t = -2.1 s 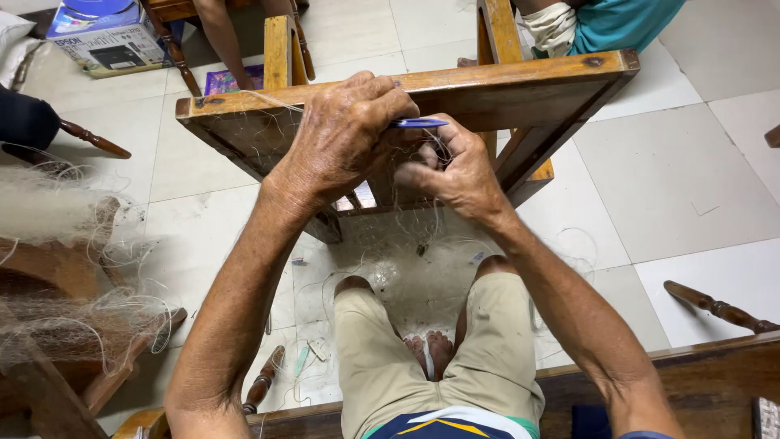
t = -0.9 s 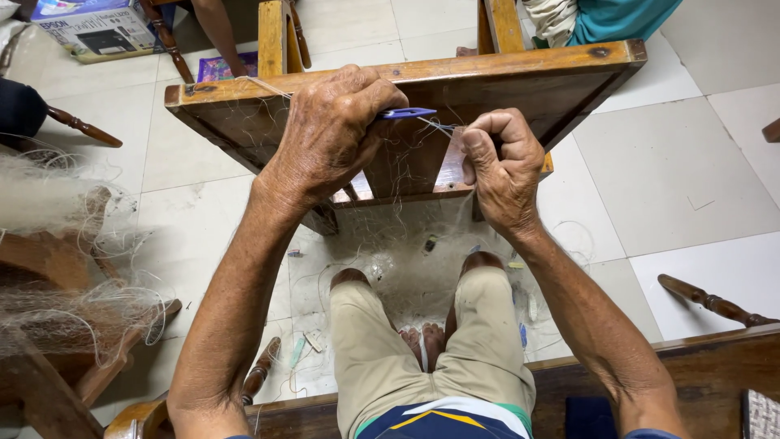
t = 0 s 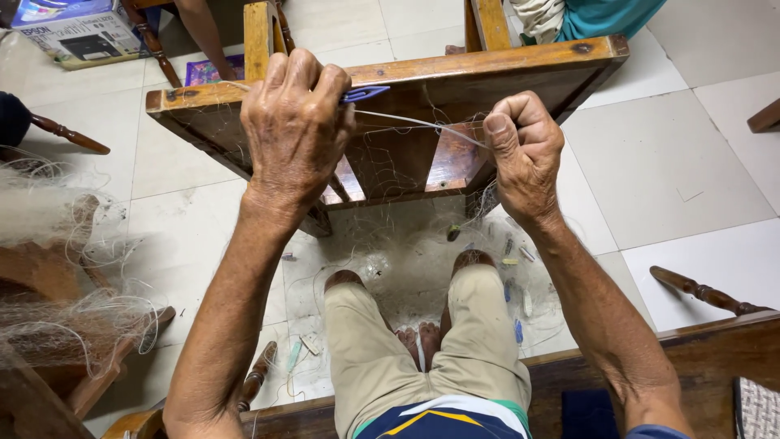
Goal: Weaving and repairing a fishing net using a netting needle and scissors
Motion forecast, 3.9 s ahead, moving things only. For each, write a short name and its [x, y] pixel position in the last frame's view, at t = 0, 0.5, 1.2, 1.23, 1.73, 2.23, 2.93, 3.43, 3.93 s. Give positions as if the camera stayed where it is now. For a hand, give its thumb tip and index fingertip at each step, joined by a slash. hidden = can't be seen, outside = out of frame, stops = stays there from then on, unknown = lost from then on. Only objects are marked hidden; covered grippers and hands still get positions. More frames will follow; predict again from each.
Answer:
purple netting needle: [361, 94] [368, 112] [429, 90] [428, 88] [411, 74] [424, 97] [255, 341] [226, 432] [258, 411]
clear nylon fishing net with floats: [402, 171] [406, 172] [419, 179] [418, 179] [412, 178] [416, 182] [356, 182] [370, 174] [380, 168]
left hand: [336, 97]/[332, 84] [365, 117]/[374, 88] [454, 105]/[443, 117] [452, 104]/[443, 115] [440, 92]/[436, 103] [454, 102]/[451, 109] [260, 334]/[272, 314] [221, 425]/[231, 407] [263, 414]/[286, 390]
right hand: [491, 115]/[494, 128] [493, 118]/[496, 130] [477, 148]/[477, 126] [472, 148]/[475, 132] [473, 143]/[478, 134] [490, 135]/[493, 137] [441, 152]/[448, 157] unknown

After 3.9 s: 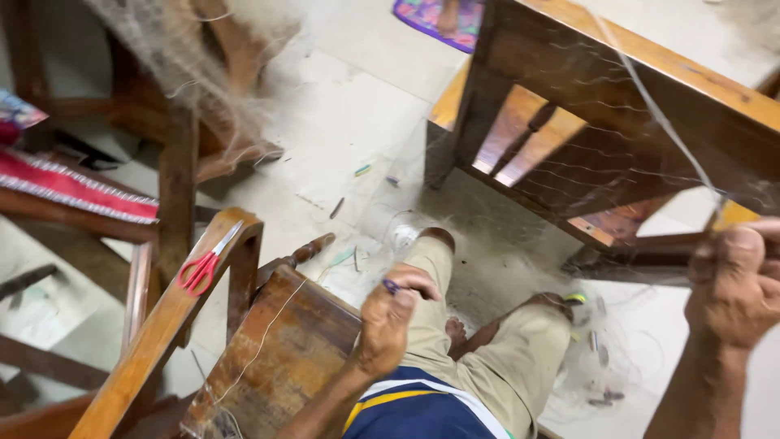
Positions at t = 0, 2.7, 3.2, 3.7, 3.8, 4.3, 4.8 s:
purple netting needle: [391, 287] [320, 313] [320, 313] [320, 313] [320, 313] hidden hidden
red-handled scissors: [207, 262] [204, 254] [224, 261] [307, 269] [324, 271] [605, 281] [619, 274]
clear nylon fishing net with floats: [603, 171] hidden [603, 170] [631, 181] [621, 179] [640, 179] [644, 179]
left hand: [410, 294]/[433, 291] [193, 276]/[185, 264] [221, 275]/[215, 248] unknown

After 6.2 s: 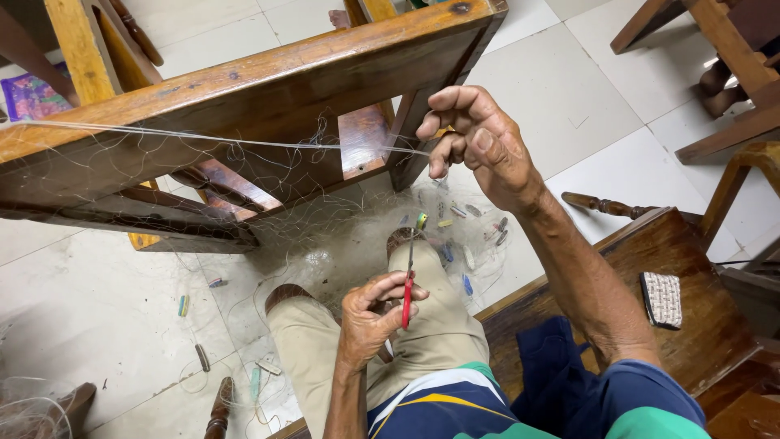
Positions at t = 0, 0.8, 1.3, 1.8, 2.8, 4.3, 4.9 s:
red-handled scissors: [408, 283] [347, 283] [323, 278] [384, 227] [397, 231] [404, 234] [304, 263]
clear nylon fishing net with floats: [311, 185] [295, 185] [289, 189] [284, 212] [256, 214] [276, 210] [266, 195]
left hand: [417, 310]/[410, 277] [373, 305]/[346, 259] [356, 297]/[323, 252] [410, 260]/[363, 199] [410, 263]/[377, 211] [419, 263]/[386, 213] [334, 284]/[287, 234]
right hand: [480, 138]/[434, 106] [414, 160]/[409, 136] [394, 158]/[394, 157] [385, 204]/[383, 202] [340, 189]/[318, 166] [376, 181]/[356, 170] [355, 165]/[353, 169]

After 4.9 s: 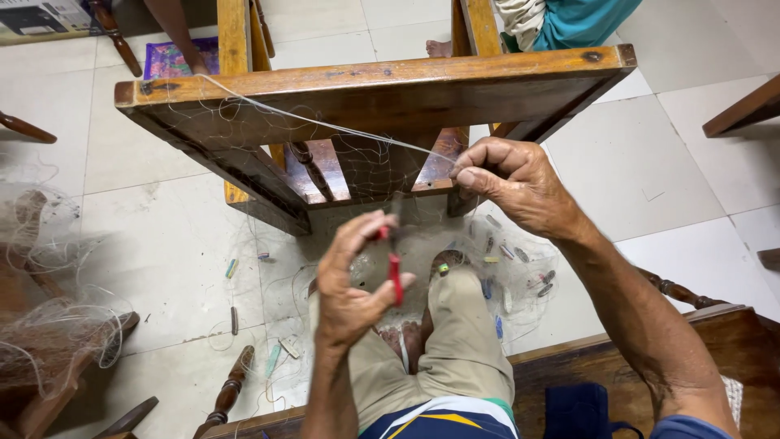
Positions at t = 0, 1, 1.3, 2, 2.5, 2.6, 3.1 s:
red-handled scissors: [394, 248] [319, 152] [301, 162] [237, 169] [253, 218] [240, 237] [186, 297]
clear nylon fishing net with floats: [372, 180] [386, 181] [377, 184] [382, 179] [383, 177] [387, 179] [396, 177]
left hand: [413, 274]/[387, 218] [367, 194]/[314, 133] [345, 189]/[289, 132] [282, 182]/[219, 146] [319, 249]/[262, 195] [310, 267]/[249, 213] [266, 310]/[203, 267]
right hand: [458, 174]/[453, 177] [467, 174]/[464, 173] [475, 173]/[471, 173] [478, 161]/[476, 165] [485, 157]/[482, 157] [489, 152]/[485, 152] [511, 122]/[511, 131]

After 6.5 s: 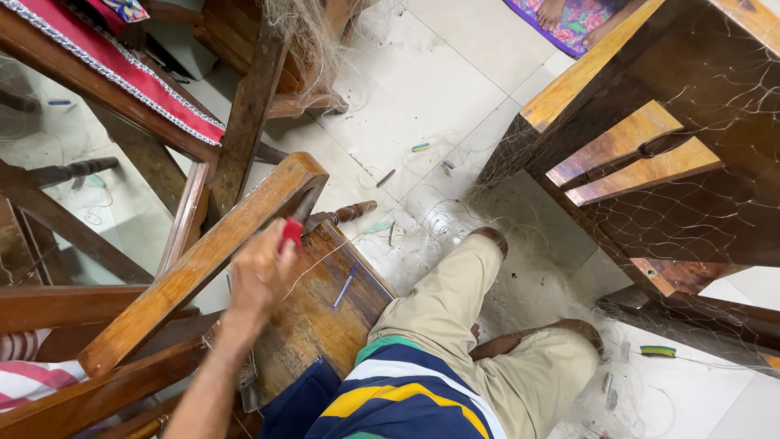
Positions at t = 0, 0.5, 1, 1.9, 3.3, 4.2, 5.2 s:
purple netting needle: [345, 285] [345, 285] [345, 285] [377, 272] [733, 198] [687, 206] [684, 229]
red-handled scissors: [296, 224] [269, 186] [251, 203] hidden hidden hidden hidden
clear nylon fishing net with floats: hidden hidden hidden [726, 227] [705, 189] [740, 208] [761, 230]
left hand: [290, 245]/[287, 224] [255, 207]/[251, 204] [355, 293]/[338, 269] [374, 283]/[370, 278] outside [765, 239]/[766, 236] outside/[775, 251]

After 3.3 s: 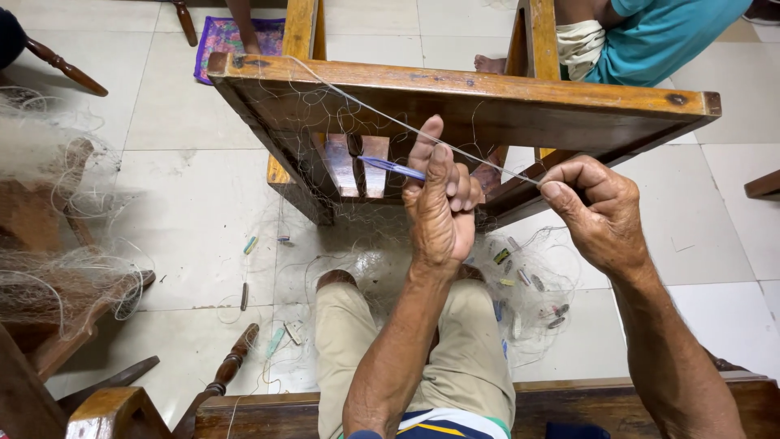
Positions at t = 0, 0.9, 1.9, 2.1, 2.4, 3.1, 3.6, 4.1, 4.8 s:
purple netting needle: [396, 168] [389, 186] [398, 205] [388, 202] [396, 203] [401, 201] [408, 201] [399, 209] [400, 205]
clear nylon fishing net with floats: [390, 165] [416, 161] [436, 167] [435, 165] [446, 166] [454, 164] [455, 165] [447, 164] [445, 164]
left hand: [444, 150]/[443, 119] [441, 173]/[443, 167] [454, 177]/[452, 176] [442, 179]/[442, 179] [447, 179]/[446, 181] [452, 180]/[455, 184] [460, 178]/[464, 180] [452, 184]/[453, 184] [454, 186]/[451, 182]
right hand: [547, 183]/[546, 186] [553, 171]/[552, 177] [547, 165]/[544, 166] [555, 160]/[552, 158] [585, 164]/[589, 151] [701, 86]/[712, 87] [675, 69]/[673, 72] [629, 188]/[622, 191] [454, 169]/[450, 172]

